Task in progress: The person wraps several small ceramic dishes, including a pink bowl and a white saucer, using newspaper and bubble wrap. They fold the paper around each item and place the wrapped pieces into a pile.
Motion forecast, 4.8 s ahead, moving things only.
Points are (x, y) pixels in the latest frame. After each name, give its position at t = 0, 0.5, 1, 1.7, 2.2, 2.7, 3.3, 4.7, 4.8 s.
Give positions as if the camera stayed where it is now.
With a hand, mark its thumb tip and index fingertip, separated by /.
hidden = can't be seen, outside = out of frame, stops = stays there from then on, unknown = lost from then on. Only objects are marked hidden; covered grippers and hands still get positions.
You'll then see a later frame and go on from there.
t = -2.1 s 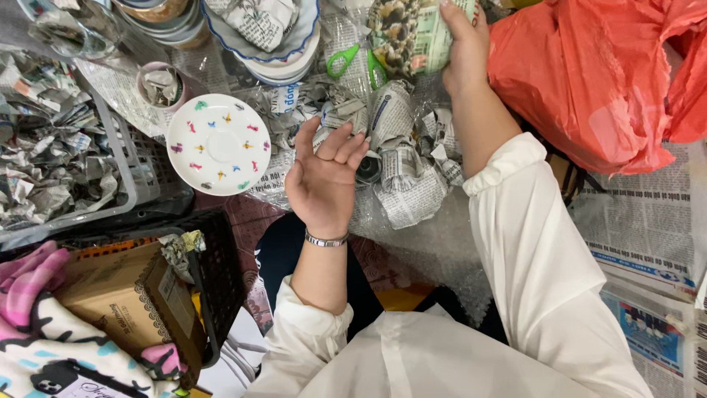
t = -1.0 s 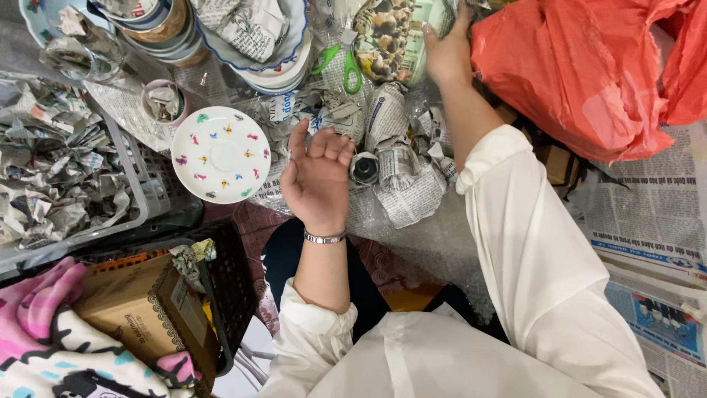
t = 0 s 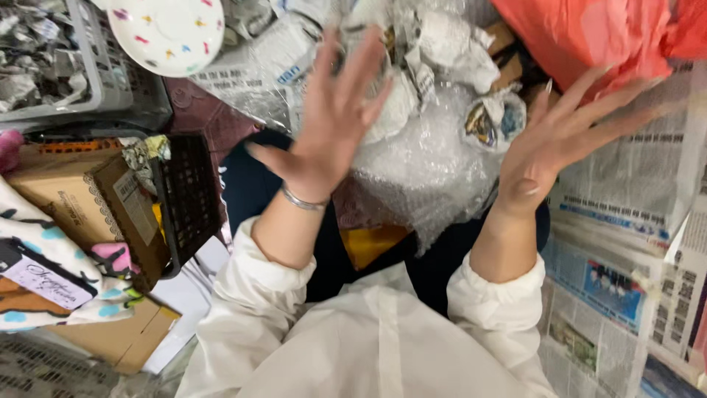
small newspaper-wrapped cup: (360, 57) (360, 57) (360, 57) (360, 57) (360, 57) (360, 57) (374, 31) hidden hidden
left hand: (247, 150)/(323, 32) (208, 107)/(291, 27) (404, 130)/(397, 104) (398, 113)/(381, 111) (308, 18)/(292, 20) (341, 88)/(342, 19) (375, 16)/(359, 6) (406, 93)/(414, 17) (406, 88)/(413, 14)
right hand: (525, 183)/(633, 127) (469, 192)/(596, 120) (399, 159)/(409, 97) (400, 173)/(397, 106) (402, 137)/(411, 80) (376, 114)/(380, 68) (389, 119)/(401, 61) (430, 54)/outside (428, 54)/outside

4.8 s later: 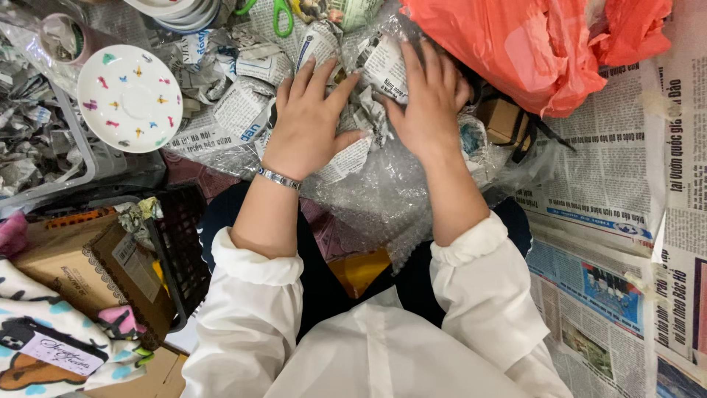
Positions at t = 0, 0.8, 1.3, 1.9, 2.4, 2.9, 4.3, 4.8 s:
newspaper-wrapped small vase: (348, 144) (340, 152) (337, 154) (370, 152) (375, 145) (363, 158) stops
small newspaper-wrapped cup: hidden (330, 99) (331, 98) (336, 103) (330, 115) stops
left hand: (363, 136)/(356, 74) (339, 129)/(315, 60) (317, 116)/(316, 58) (339, 134)/(321, 57) (350, 136)/(330, 65) (375, 154)/(358, 93) (272, 197)/(264, 180) (158, 13)/(146, 10)
right hand: (382, 101)/(406, 41) (341, 181)/(353, 117) (339, 186)/(329, 120) (395, 181)/(362, 126) (390, 174)/(379, 107) (396, 129)/(405, 87) (418, 225)/(426, 212) (424, 202)/(435, 185)

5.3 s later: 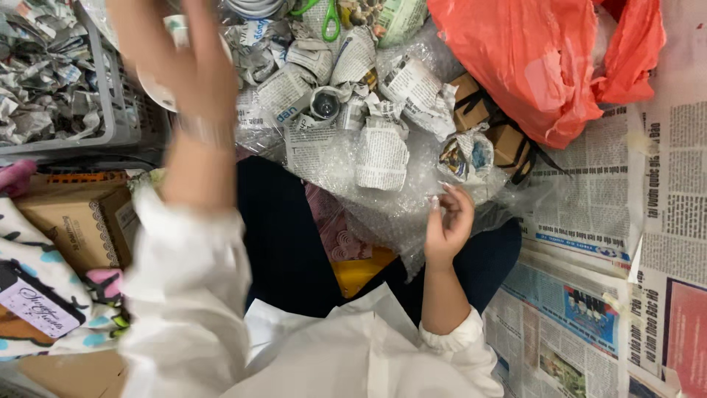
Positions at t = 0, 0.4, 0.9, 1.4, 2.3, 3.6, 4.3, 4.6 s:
crumpled newspaper sheet with blue panel: hidden (373, 197) (395, 174) (412, 165) (430, 164) (396, 179) (427, 149) (438, 148)
left hand: outside (363, 204)/(364, 182) (403, 189)/(393, 128) (400, 185)/(403, 141) (404, 179)/(415, 148) (372, 157)/(377, 137) (408, 202)/(400, 141) (373, 156)/(378, 165)
right hand: (435, 201)/(451, 186) (367, 227)/(386, 177) (403, 194)/(411, 161) (394, 194)/(411, 158) (426, 178)/(414, 157) (409, 182)/(444, 156) (418, 175)/(419, 152) (480, 180)/(465, 162)

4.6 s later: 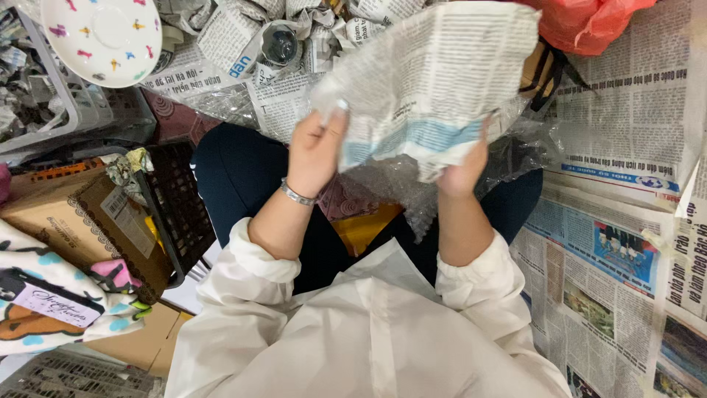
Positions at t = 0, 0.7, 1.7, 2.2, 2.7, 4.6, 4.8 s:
crumpled newspaper sheet with blue panel: (425, 88) (393, 97) (349, 62) (342, 54) (341, 52) (365, 41) (368, 52)
left hand: (346, 112)/(355, 121) (284, 94)/(304, 102) (367, 126)/(359, 79) unknown
right hand: (481, 119)/(461, 99) (479, 113)/(464, 106) (416, 130)/(411, 121) (415, 124)/(409, 119) (414, 122)/(408, 116) (413, 116)/(409, 109) (417, 114)/(410, 108)

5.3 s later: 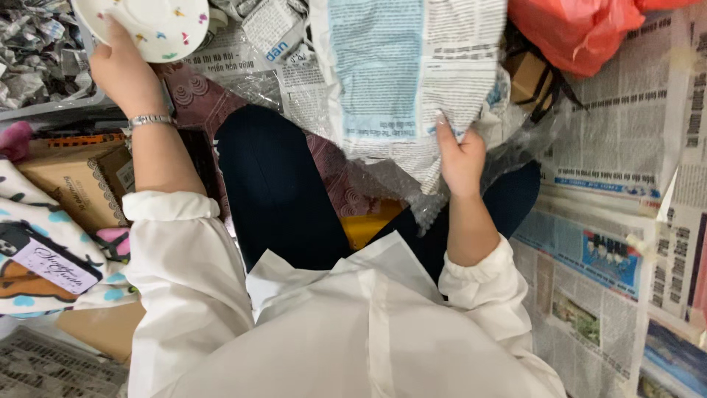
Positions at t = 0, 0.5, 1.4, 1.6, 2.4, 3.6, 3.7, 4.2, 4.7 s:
white saucer with colourful motifs: (146, 11) (497, 226) (485, 241) (486, 240) (489, 235) (489, 228) stops
crumpled newspaper sheet with blue panel: (403, 72) (469, 173) (497, 205) (496, 205) (501, 208) (495, 200) (490, 197) (494, 206) (503, 205)
left hand: (111, 27)/(140, 45) (460, 213)/(433, 223) (456, 237)/(434, 230) (440, 279)/(434, 252) (430, 288)/(430, 279) (457, 272)/(478, 248) (459, 272)/(480, 248) (452, 261)/(479, 251) (452, 266)/(478, 249)
right hand: (443, 125)/(440, 119) (493, 272)/(483, 268) (462, 290)/(478, 268) (447, 284)/(473, 251) (445, 275)/(483, 235) (518, 274)/(555, 275) (515, 264)/(524, 248) (509, 264)/(512, 244) (558, 263)/(581, 234)

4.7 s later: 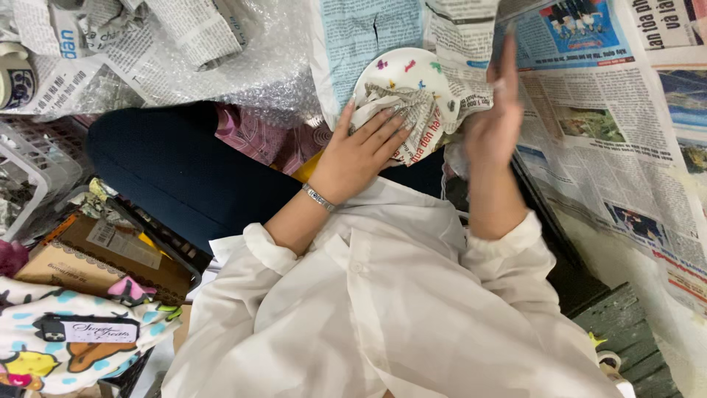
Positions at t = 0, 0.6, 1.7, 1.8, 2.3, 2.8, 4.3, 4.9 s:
crumpled newspaper sheet with blue panel: (398, 64) (389, 71) (397, 99) (396, 99) (404, 110) stops
left hand: (396, 162)/(407, 128) (393, 161)/(407, 130) (384, 160)/(397, 139) (375, 159)/(383, 145) (348, 127)/(368, 106) (402, 143)/(409, 112) (417, 161)/(419, 100) (425, 155)/(428, 123)
right hand: (487, 86)/(502, 34) (451, 53)/(449, 8) (425, 143)/(418, 111) (425, 141)/(417, 114) (432, 139)/(411, 126) (429, 143)/(414, 128) (427, 93)/(433, 45) (417, 82)/(418, 39)

